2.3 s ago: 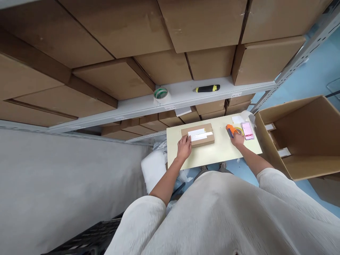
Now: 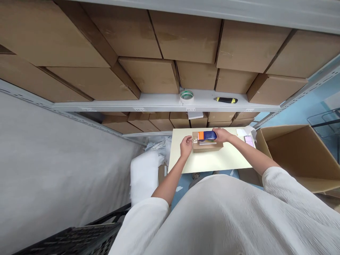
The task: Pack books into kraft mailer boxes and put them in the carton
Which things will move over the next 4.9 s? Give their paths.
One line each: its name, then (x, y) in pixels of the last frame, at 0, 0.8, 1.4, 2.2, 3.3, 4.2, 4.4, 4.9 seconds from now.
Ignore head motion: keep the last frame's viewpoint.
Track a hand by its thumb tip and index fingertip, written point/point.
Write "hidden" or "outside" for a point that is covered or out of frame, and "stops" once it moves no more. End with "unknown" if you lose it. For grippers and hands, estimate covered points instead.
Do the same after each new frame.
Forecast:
left hand: (191, 139)/(192, 136) (199, 134)/(194, 132) (198, 137)/(192, 132) (187, 136)/(181, 133) (193, 139)/(188, 138) (193, 143)/(191, 140) (192, 143)/(191, 140) (199, 145)/(198, 134)

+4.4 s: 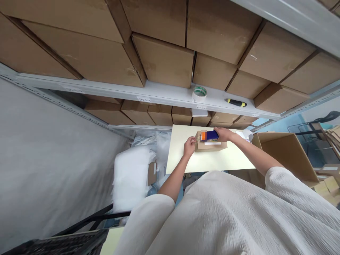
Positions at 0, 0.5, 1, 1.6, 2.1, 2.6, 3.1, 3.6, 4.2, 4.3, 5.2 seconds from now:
orange and blue tape dispenser: (210, 135) (210, 137) (211, 137) (235, 138) (239, 139) (229, 140) (228, 139) (228, 139) (237, 139) (241, 139) (222, 107)
left hand: (196, 142)/(195, 139) (203, 145)/(203, 134) (203, 145)/(201, 133) (200, 145)/(200, 132) (199, 145)/(199, 132) (201, 145)/(201, 135) (210, 146)/(203, 135) stops
right hand: (214, 140)/(214, 134) (217, 142)/(215, 135) (221, 143)/(216, 135) (244, 141)/(239, 136) (248, 142)/(243, 137) (237, 144)/(232, 137) (232, 144)/(231, 138) (228, 144)/(226, 136) (237, 144)/(238, 140) (239, 141)/(241, 140) (228, 112)/(224, 108)

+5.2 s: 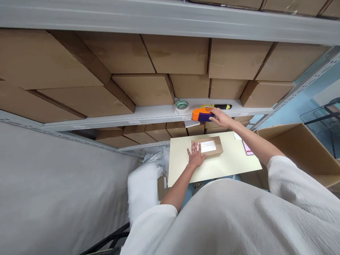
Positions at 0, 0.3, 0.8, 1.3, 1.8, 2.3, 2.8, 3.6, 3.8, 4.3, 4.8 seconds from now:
orange and blue tape dispenser: (203, 115) (202, 110) (202, 107) stops
white shipping label: hidden hidden hidden hidden hidden hidden hidden (238, 134) (238, 134) (240, 133) (247, 130)
right hand: (209, 118)/(207, 115) (207, 113)/(205, 110) (206, 110)/(205, 104) (205, 154)/(203, 145) (211, 155)/(213, 144) (217, 152)/(221, 144) (243, 146)/(241, 143) (244, 138)/(241, 135) (243, 138)/(241, 135) (248, 133)/(246, 133) (249, 132)/(248, 131)

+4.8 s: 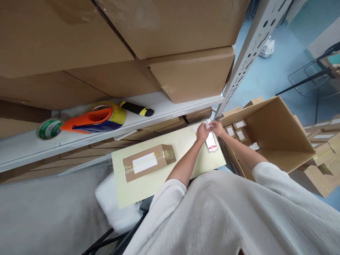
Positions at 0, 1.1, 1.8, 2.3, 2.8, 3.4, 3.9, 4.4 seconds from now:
white shipping label: (208, 125) (204, 126) (184, 129) (183, 134) (154, 156) (142, 166) (147, 162) (148, 161)
left hand: (209, 129)/(208, 126) (194, 130)/(194, 128) (181, 134)/(180, 131) (177, 137)/(174, 130) (142, 161)/(135, 153) (133, 169)/(127, 165) (137, 167)/(131, 160) (137, 167)/(132, 157)
right hand: (210, 128)/(210, 126) (217, 126)/(214, 125) (214, 129)/(214, 124) (193, 140)/(192, 132) (164, 155)/(166, 155) (146, 164)/(152, 160) (158, 161)/(156, 154) (158, 160)/(155, 148)

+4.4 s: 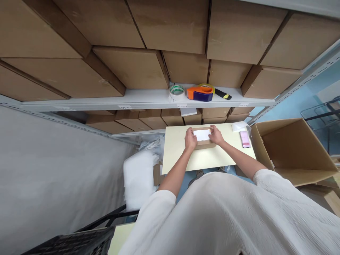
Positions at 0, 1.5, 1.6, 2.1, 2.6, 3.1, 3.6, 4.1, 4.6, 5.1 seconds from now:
small kraft mailer box: (203, 138) (203, 138) (203, 138) (203, 137) (206, 143) (220, 152) (255, 152) (292, 146) (282, 152) (276, 150)
white shipping label: (202, 135) (203, 135) (203, 135) (204, 136) (207, 141) (220, 151) (253, 150) (290, 146) (282, 152) (276, 150)
left hand: (194, 136)/(193, 128) (200, 141)/(201, 132) (200, 141)/(199, 131) (201, 148)/(199, 131) (200, 153)/(205, 134) (214, 161)/(221, 143) (248, 160)/(262, 145) (284, 151)/(298, 142) (277, 150)/(284, 146) (273, 150)/(276, 146)
right hand: (210, 135)/(209, 127) (205, 141)/(205, 132) (205, 140)/(206, 131) (206, 140)/(210, 131) (212, 153)/(214, 134) (227, 167)/(227, 144) (261, 168)/(267, 148) (290, 161)/(311, 150) (282, 163)/(294, 156) (278, 158)/(286, 152)

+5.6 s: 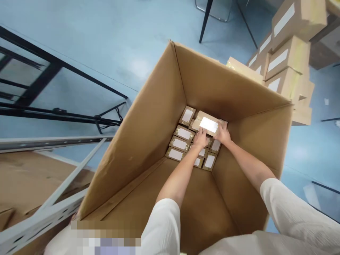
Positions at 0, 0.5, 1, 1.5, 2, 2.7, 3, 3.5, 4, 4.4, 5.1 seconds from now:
small kraft mailer box: (208, 125) (206, 118) (204, 117) (202, 122) (202, 122) (202, 122) (202, 122) (202, 122) (202, 122) (202, 122) hidden
white shipping label: (209, 125) (206, 118) (204, 116) (202, 121) (202, 121) (202, 121) (202, 121) (202, 121) (202, 121) (202, 121) hidden
left hand: (206, 139)/(206, 129) (204, 133)/(204, 125) (204, 137)/(204, 130) (200, 140)/(201, 135) (200, 140)/(200, 134) (201, 147)/(200, 138) (200, 162)/(197, 149) outside/(177, 226) outside outside unknown
right hand: (213, 138)/(218, 122) (210, 130)/(214, 117) (207, 128)/(210, 120) (204, 131)/(204, 124) unknown

